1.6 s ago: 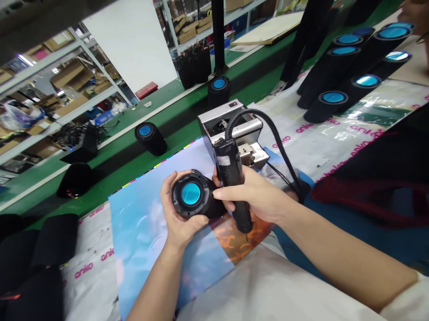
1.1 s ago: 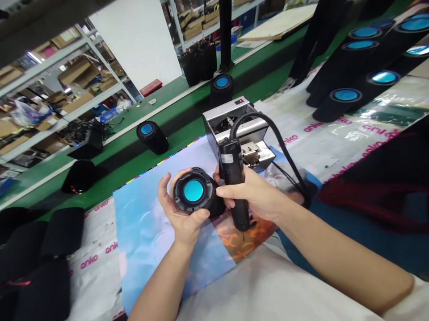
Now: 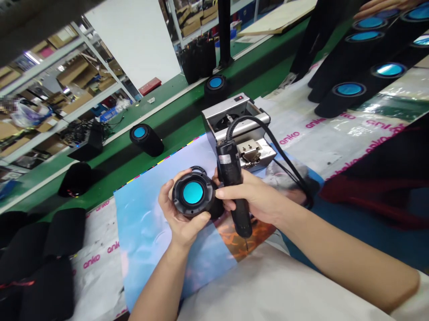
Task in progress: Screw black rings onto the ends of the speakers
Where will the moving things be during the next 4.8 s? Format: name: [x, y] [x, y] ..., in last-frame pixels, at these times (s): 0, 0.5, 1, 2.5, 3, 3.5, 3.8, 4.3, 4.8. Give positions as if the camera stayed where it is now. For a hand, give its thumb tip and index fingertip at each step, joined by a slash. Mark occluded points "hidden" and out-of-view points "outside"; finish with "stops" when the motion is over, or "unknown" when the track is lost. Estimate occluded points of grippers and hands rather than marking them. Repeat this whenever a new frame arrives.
black electric screwdriver: [233, 189] [230, 190] [230, 191] hidden hidden hidden hidden [270, 86] hidden
black cylindrical speaker with blue end: [198, 195] [197, 197] [197, 201] [210, 186] [208, 186] [206, 193] [205, 188] [202, 192] [211, 192]
black plastic ring: [193, 192] [190, 193] [189, 196] [200, 193] [199, 192] [200, 197] [200, 191] [198, 190] [205, 192]
left hand: [211, 217]/[170, 182] [205, 218]/[173, 184] [206, 221]/[169, 189] [212, 224]/[192, 172] [209, 223]/[193, 171] [209, 213]/[196, 176] [210, 211]/[189, 172] [208, 215]/[184, 170] [215, 220]/[193, 174]
right hand: [212, 194]/[215, 183] [208, 200]/[213, 185] [207, 201]/[210, 183] unknown

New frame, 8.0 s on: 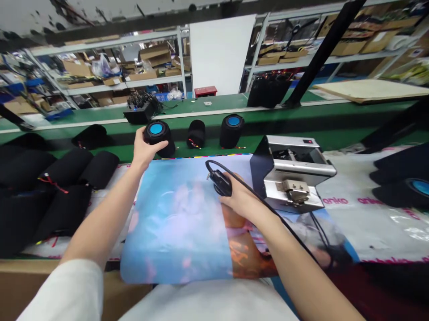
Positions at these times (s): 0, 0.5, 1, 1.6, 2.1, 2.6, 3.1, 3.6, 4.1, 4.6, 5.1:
black electric screwdriver: [223, 185] [246, 185] [236, 189] [231, 189] [235, 189] [263, 173] [235, 176] [235, 177] [235, 178] [227, 178] [221, 176]
black cylindrical speaker with blue end: [160, 138] [193, 197] [197, 200] [196, 200] [204, 195] stops
black plastic ring: [224, 179] [218, 178] [205, 193] [204, 196] [207, 193] [225, 177] [205, 190] [204, 190] [203, 191] stops
left hand: [167, 144]/[150, 127] [206, 219]/[185, 180] [213, 223]/[196, 176] [210, 226]/[199, 177] [220, 222]/[198, 176] [217, 220]/[202, 175] [213, 224]/[194, 163] [215, 225]/[195, 163] [215, 225]/[202, 173] [214, 223]/[202, 173] [214, 225]/[199, 175]
right hand: [221, 194]/[220, 174] [218, 191]/[226, 169] [212, 219]/[209, 176] [211, 212]/[208, 176] [206, 209]/[220, 172] [224, 192]/[238, 161] [216, 200]/[211, 168] [210, 198]/[213, 168] [209, 205]/[211, 172] [211, 203]/[207, 173] [211, 202]/[210, 179]

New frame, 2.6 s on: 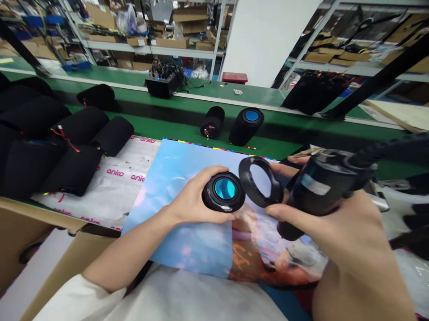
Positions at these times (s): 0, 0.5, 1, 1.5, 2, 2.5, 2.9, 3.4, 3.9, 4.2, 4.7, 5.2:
black electric screwdriver: [316, 190] [275, 184] [273, 184] [273, 185] [260, 183] [254, 179] [256, 180] [255, 185] [251, 181] [253, 189] [279, 199] outside
black cylindrical speaker with blue end: [223, 193] [222, 191] [224, 191] [223, 191] [221, 190] [221, 192] [221, 191] [221, 192] [222, 196] [221, 195] [221, 194] [269, 210]
black plastic ring: [259, 181] [229, 188] [228, 189] [227, 190] [224, 190] [224, 192] [224, 191] [223, 192] [225, 195] [225, 194] [223, 192] [254, 209]
left hand: [236, 224]/[228, 171] [230, 227]/[219, 155] [232, 228]/[220, 155] [233, 228]/[228, 169] [232, 227]/[229, 169] [232, 229]/[223, 170] [237, 227]/[222, 164] [233, 232]/[223, 166] [237, 239]/[222, 167] [237, 239]/[220, 167] [240, 230]/[223, 171] [283, 238]/[277, 188]
right hand: [258, 199]/[277, 166] [244, 204]/[242, 166] [237, 199]/[241, 166] [233, 207]/[239, 171] [235, 205]/[234, 170] [236, 204]/[236, 178] [235, 206]/[233, 173] [237, 205]/[235, 177] [239, 209]/[239, 184] [238, 209]/[244, 182] [247, 206]/[257, 178] unknown

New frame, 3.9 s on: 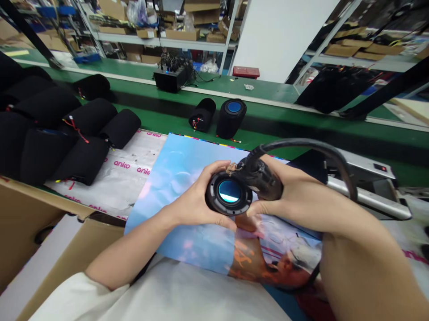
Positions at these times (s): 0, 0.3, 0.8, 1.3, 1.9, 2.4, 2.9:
black electric screwdriver: [259, 179] [261, 187] [289, 198] hidden hidden hidden hidden
black cylindrical speaker with blue end: [227, 193] [227, 191] [227, 190] [280, 210] [299, 219] stops
black plastic ring: [230, 192] [229, 191] [228, 189] [282, 210] [301, 218] stops
left hand: [241, 236]/[230, 163] [241, 236]/[227, 163] [245, 228]/[230, 167] [289, 239]/[286, 188] [315, 253]/[308, 194] [322, 256]/[304, 192] [318, 254]/[302, 191]
right hand: [245, 206]/[247, 181] [243, 206]/[252, 180] [253, 204]/[266, 176] unknown

